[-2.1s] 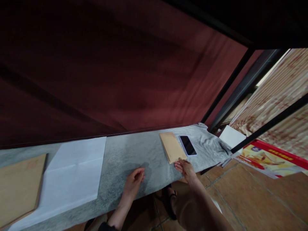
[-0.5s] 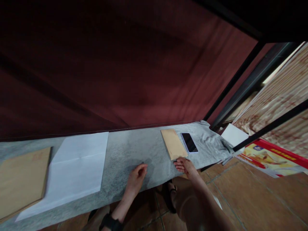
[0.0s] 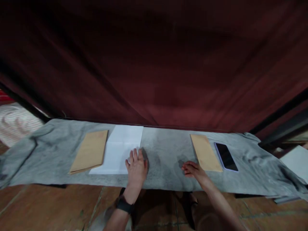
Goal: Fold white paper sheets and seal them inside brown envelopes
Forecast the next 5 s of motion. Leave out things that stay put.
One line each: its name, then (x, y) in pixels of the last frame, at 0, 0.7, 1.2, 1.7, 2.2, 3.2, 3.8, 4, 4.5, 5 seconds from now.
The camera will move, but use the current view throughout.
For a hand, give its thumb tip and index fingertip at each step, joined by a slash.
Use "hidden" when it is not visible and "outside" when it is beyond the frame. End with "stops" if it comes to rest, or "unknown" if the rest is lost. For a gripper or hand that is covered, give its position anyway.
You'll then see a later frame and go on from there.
white paper sheet: (121, 148) (121, 148) (121, 148) (121, 148) (121, 148) (122, 148) (123, 146) (126, 146) (147, 152) (162, 152)
left hand: (144, 161)/(140, 151) (135, 165)/(129, 158) (128, 175)/(126, 159) (128, 173)/(126, 158) (130, 172)/(126, 158) (129, 169)/(128, 159) (128, 165)/(129, 167) (134, 167)/(135, 168) (164, 179)/(164, 179) (149, 163)/(149, 156)
right hand: (183, 166)/(183, 167) (166, 164)/(165, 165) (166, 164)/(165, 166) (166, 166)/(163, 167) (165, 166)/(162, 167) (165, 166)/(162, 168) (165, 166)/(162, 168) (164, 166)/(161, 168) (161, 162)/(160, 164) (175, 162)/(174, 161)

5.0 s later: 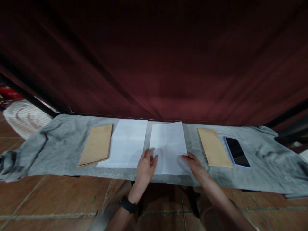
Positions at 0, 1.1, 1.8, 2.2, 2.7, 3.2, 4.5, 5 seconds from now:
white paper sheet: (168, 147) (173, 150) (173, 150) (174, 150) (173, 150) (174, 151) (172, 146) (172, 145)
left hand: (154, 157)/(154, 150) (183, 180)/(185, 168) (158, 171)/(167, 164) (158, 163)/(159, 168) (155, 166)/(164, 160) (160, 162)/(162, 162) (157, 148)/(157, 152) (157, 147)/(156, 150)
right hand: (181, 157)/(180, 155) (189, 161)/(188, 150) (185, 165)/(179, 157) (195, 171)/(188, 164) (193, 167)/(187, 164) (192, 163)/(191, 168) (188, 150)/(188, 154) (188, 149)/(188, 153)

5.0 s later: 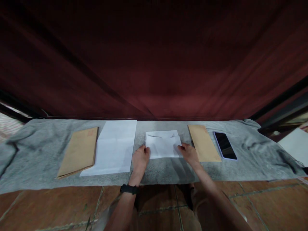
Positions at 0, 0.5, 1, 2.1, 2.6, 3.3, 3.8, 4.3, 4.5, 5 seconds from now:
left hand: (147, 148)/(147, 151) (146, 153)/(146, 155) (146, 152)/(145, 154) (146, 150)/(144, 152) (146, 149)/(145, 151) (146, 148)/(144, 150) (146, 148)/(144, 150) (146, 148)/(144, 149) (146, 148)/(144, 148) (153, 148)/(151, 142)
right hand: (179, 147)/(180, 151) (179, 149)/(180, 154) (178, 147)/(179, 151) (177, 145)/(179, 148) (177, 144)/(180, 146) (177, 144)/(180, 144) (178, 143)/(180, 144) (172, 145)/(174, 139) (163, 151)/(162, 143) (163, 152)/(161, 144)

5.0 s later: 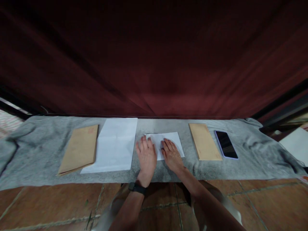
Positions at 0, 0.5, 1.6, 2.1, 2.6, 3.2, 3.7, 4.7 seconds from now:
left hand: (154, 146)/(152, 140) (166, 154)/(162, 144) (162, 149)/(161, 138) (162, 149)/(162, 139) (154, 147)/(151, 137) (151, 148)/(148, 140) (150, 145)/(147, 138) (164, 155)/(164, 144)
right hand: (163, 150)/(162, 142) (166, 151)/(164, 142) (168, 143)/(167, 136) (162, 143)/(160, 137) (170, 145)/(172, 136) (178, 142)/(179, 139) (179, 149)/(177, 147) (169, 153)/(164, 147)

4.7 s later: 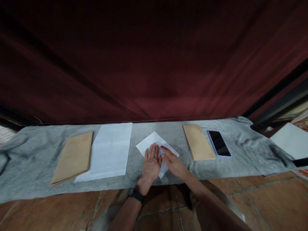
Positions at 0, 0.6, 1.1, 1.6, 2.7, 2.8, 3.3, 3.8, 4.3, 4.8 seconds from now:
left hand: (159, 158)/(158, 147) (146, 153)/(141, 145) (144, 153)/(141, 145) (157, 157)/(155, 148) (176, 187)/(173, 167) (175, 189)/(173, 169) (164, 180)/(164, 165) (158, 177)/(159, 164) (161, 172)/(156, 158) (145, 172)/(155, 162)
right hand: (163, 156)/(159, 150) (167, 156)/(167, 146) (170, 151)/(170, 148) (174, 153)/(173, 155) (151, 148)/(148, 142) (152, 144)/(149, 138) (165, 163)/(161, 154) (173, 161)/(170, 151) (169, 166)/(166, 155) (176, 180)/(170, 161)

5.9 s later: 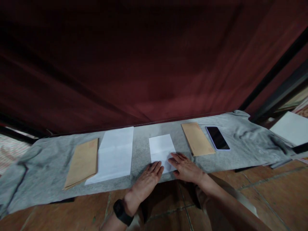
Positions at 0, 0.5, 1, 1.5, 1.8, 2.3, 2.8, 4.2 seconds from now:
left hand: (152, 176)/(164, 169) (159, 178)/(164, 166) (155, 165)/(157, 166) (157, 167)/(156, 174) (158, 163)/(159, 167) (156, 158)/(156, 161) (155, 154)/(156, 158) (153, 155)/(155, 157)
right hand: (176, 172)/(169, 162) (176, 165)/(169, 163) (174, 162)/(173, 163) (176, 165)/(174, 168) (178, 163)/(177, 167) (177, 156)/(179, 161) (176, 151)/(178, 157) (176, 150)/(177, 152)

